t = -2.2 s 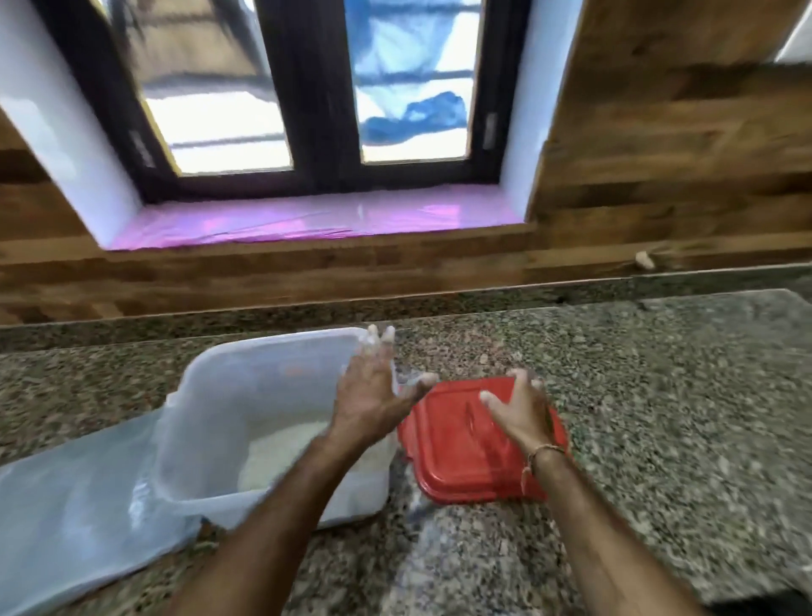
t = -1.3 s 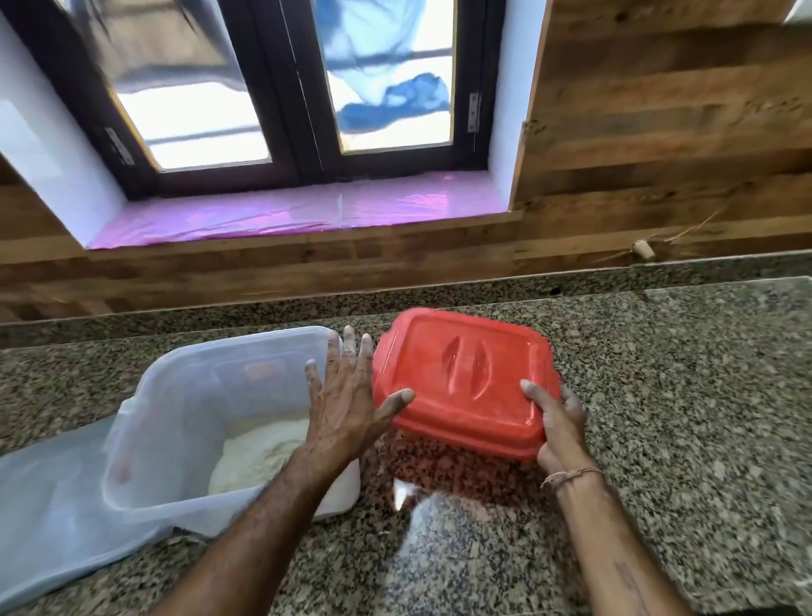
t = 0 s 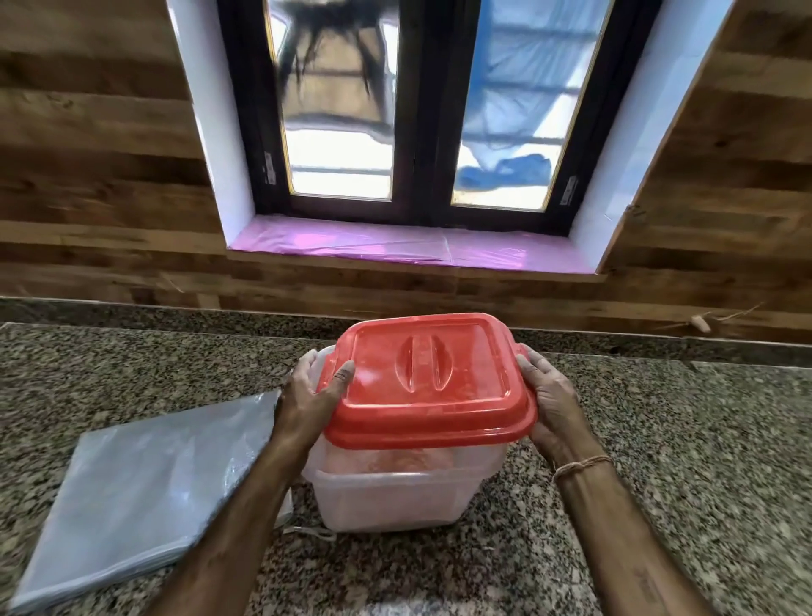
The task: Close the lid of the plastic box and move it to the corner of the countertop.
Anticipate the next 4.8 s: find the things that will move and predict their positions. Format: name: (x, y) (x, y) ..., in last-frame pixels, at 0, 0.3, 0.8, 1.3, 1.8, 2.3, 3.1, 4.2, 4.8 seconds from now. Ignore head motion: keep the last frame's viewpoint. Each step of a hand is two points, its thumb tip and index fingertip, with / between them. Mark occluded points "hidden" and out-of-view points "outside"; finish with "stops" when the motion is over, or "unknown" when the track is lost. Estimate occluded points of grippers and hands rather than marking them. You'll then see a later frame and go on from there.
red plastic lid: (426, 378) (405, 389) (401, 407) (400, 409) (401, 409) (402, 406) (435, 301) stops
translucent plastic box: (396, 470) (396, 470) (395, 495) (393, 501) (394, 502) (399, 496) (431, 367) (422, 356) (422, 356)
empty plastic bag: (152, 495) (152, 495) (152, 495) (152, 495) (152, 495) (152, 495) (152, 495) (200, 493) (238, 442)
left hand: (353, 360)/(322, 347) (342, 363)/(305, 344) (340, 383)/(304, 359) (339, 380)/(298, 398) (330, 384)/(298, 386) (334, 388)/(304, 376) (393, 285)/(379, 292) (143, 487)/(67, 481) (184, 494)/(159, 479)
right hand: (510, 360)/(507, 349) (504, 366)/(499, 356) (481, 389)/(500, 371) (464, 395)/(485, 406) (474, 386)/(483, 388) (467, 388)/(479, 397) (480, 288)/(482, 309) (248, 486)/(281, 470) (259, 444)/(259, 448)

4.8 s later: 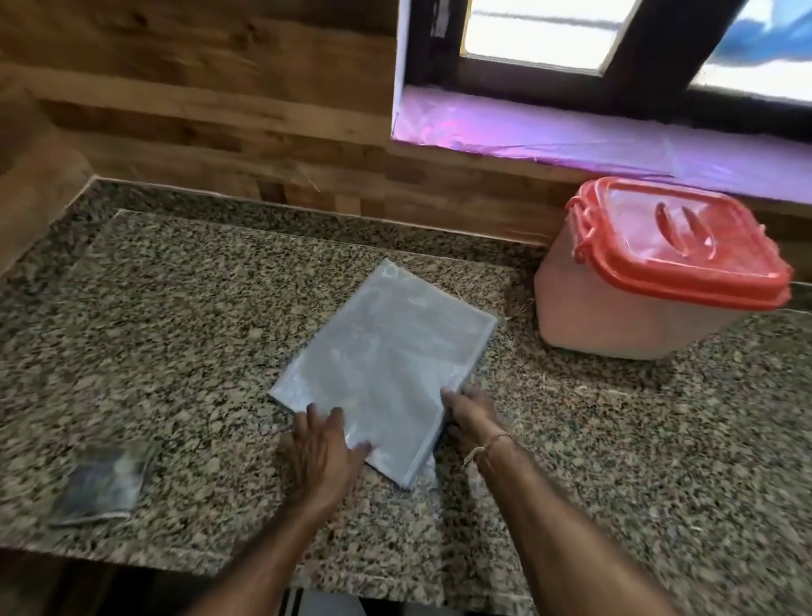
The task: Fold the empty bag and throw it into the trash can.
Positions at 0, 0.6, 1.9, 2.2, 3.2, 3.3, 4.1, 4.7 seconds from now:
empty plastic bag: (384, 368) (404, 429) (395, 416) (404, 414) (408, 434) (407, 442) (396, 419) (296, 477)
left hand: (373, 436)/(340, 415) (339, 401)/(329, 395) (349, 453)/(308, 378) (380, 467)/(350, 386) (375, 420)/(370, 417) (375, 425)/(360, 415) (371, 434)/(354, 449) (273, 543)/(255, 534)
right hand: (441, 391)/(440, 394) (473, 408)/(476, 409) (471, 430)/(486, 445) (468, 424)/(480, 428) (460, 428)/(469, 441) (466, 436)/(478, 446) (439, 433)/(455, 446) (358, 466)/(377, 476)

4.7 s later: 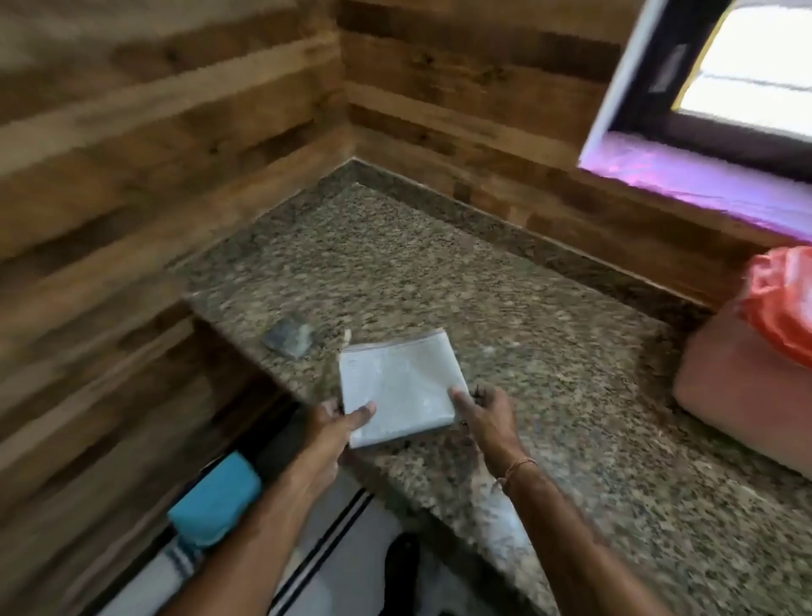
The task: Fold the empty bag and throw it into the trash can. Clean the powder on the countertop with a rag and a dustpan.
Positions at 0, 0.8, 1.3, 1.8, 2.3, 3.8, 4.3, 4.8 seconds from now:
empty plastic bag: (401, 386) (172, 556) (194, 570) (219, 543) (238, 512) stops
blue dustpan: (214, 499) (214, 499) (214, 499) (272, 484) (254, 494) (362, 531) (440, 611) outside
gray-green rag: (291, 337) (291, 337) (291, 337) (291, 337) (291, 337) (435, 435) (470, 463) (456, 447)
left hand: (375, 407)/(365, 399) (94, 593)/(91, 608) (164, 579)/(159, 590) (185, 548)/(180, 561) (203, 505)/(189, 509) (424, 443)/(426, 426) (474, 482)/(472, 467) (460, 464)/(456, 458)
right hand: (452, 389)/(460, 413) (203, 539)/(213, 530) (226, 550)/(247, 529) (289, 524)/(300, 522) (271, 519)/(291, 536) (358, 600)/(361, 609) outside outside

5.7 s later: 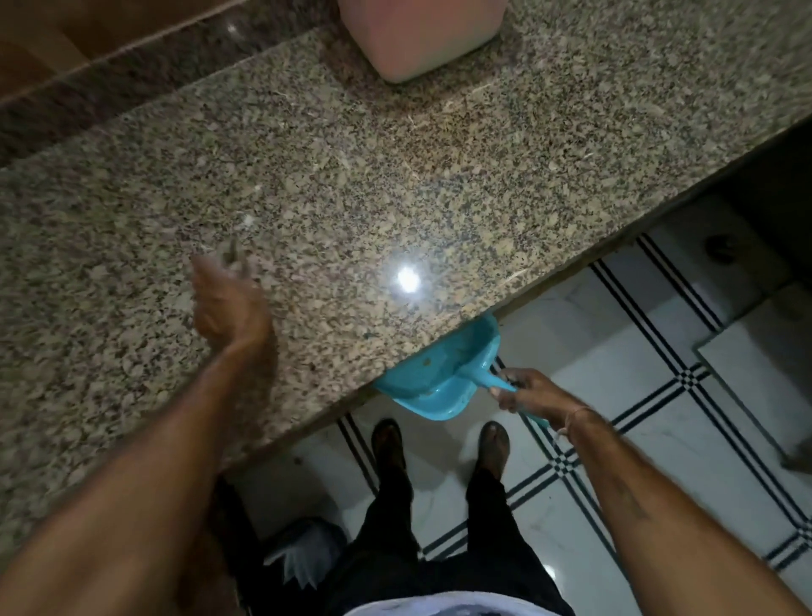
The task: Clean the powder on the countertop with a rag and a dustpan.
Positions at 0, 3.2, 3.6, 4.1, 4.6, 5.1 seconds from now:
blue dustpan: (441, 371) (523, 325) (544, 311) (571, 300) (602, 289) (612, 277)
gray-green rag: (228, 260) (403, 123) (444, 99) (579, 148) (623, 151) (578, 219)
left hand: (235, 268)/(210, 265) (426, 124)/(424, 126) (461, 89)/(443, 72) (605, 114)/(596, 113) (641, 116)/(638, 119) (607, 203)/(616, 199)
right hand: (492, 392)/(497, 394) (557, 345)/(553, 349) (569, 334)/(568, 343) (601, 324)/(594, 343) (634, 331)/(626, 340) (658, 323)/(656, 326)

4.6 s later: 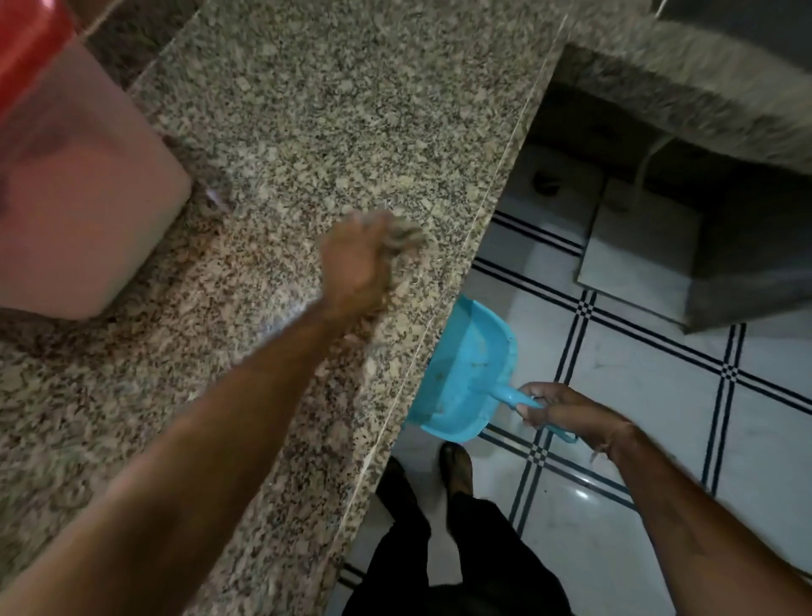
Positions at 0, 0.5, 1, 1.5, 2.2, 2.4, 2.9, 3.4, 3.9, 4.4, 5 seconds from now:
blue dustpan: (464, 371) (467, 350) (462, 374) (452, 413) (428, 450) (429, 448) (444, 430) (451, 415) (457, 425) (464, 429) (479, 352)
gray-green rag: (398, 236) (410, 317) (442, 253) (291, 465) (121, 538) (281, 433) (337, 373) (370, 334) (320, 413) (324, 447) (335, 303)
left hand: (385, 228)/(387, 222) (409, 329)/(417, 310) (436, 256)/(441, 246) (258, 467)/(284, 447) (144, 558)/(99, 565) (271, 448)/(266, 431) (333, 377)/(340, 362) (366, 336)/(374, 324) (302, 415)/(317, 402) (322, 474)/(310, 453) (334, 321)/(326, 314)
right hand: (514, 409)/(514, 409) (530, 377)/(530, 379) (538, 385)/(538, 388) (525, 434)/(528, 440) (501, 459)/(506, 462) (501, 458)/(503, 461) (516, 433)/(521, 436) (524, 412)/(526, 415) (535, 423)/(537, 428) (540, 432)/(547, 435) (550, 346)/(549, 352)

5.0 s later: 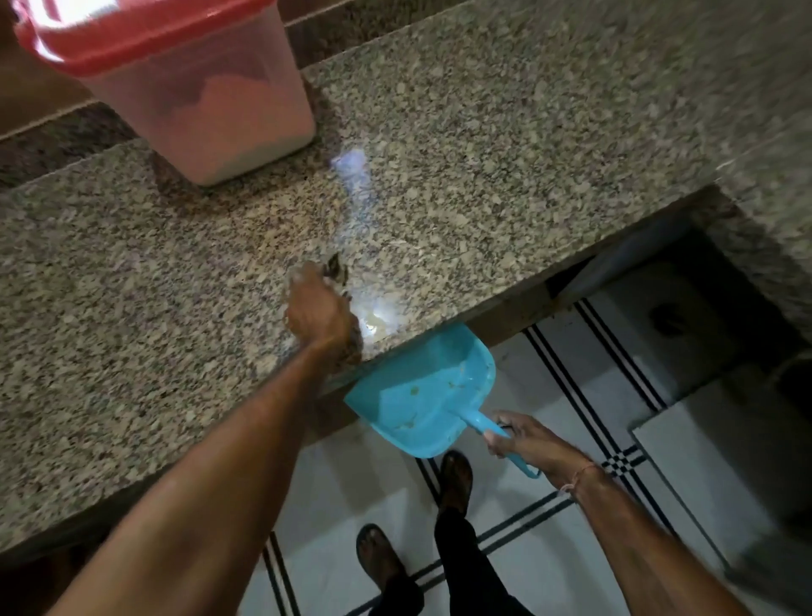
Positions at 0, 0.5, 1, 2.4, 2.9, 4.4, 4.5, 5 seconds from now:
blue dustpan: (422, 391) (444, 390) (408, 411) (335, 448) (350, 447) outside outside outside
gray-green rag: (330, 271) (440, 227) (369, 335) (343, 348) (330, 384) outside outside outside
left hand: (318, 282)/(319, 274) (433, 217)/(435, 225) (368, 321)/(378, 317) (325, 339)/(331, 351) (333, 415)/(345, 396) outside outside outside
right hand: (481, 431)/(483, 439) (503, 438)/(502, 440) (466, 466)/(467, 469) (358, 520)/(362, 524) (363, 512)/(365, 510) outside outside outside

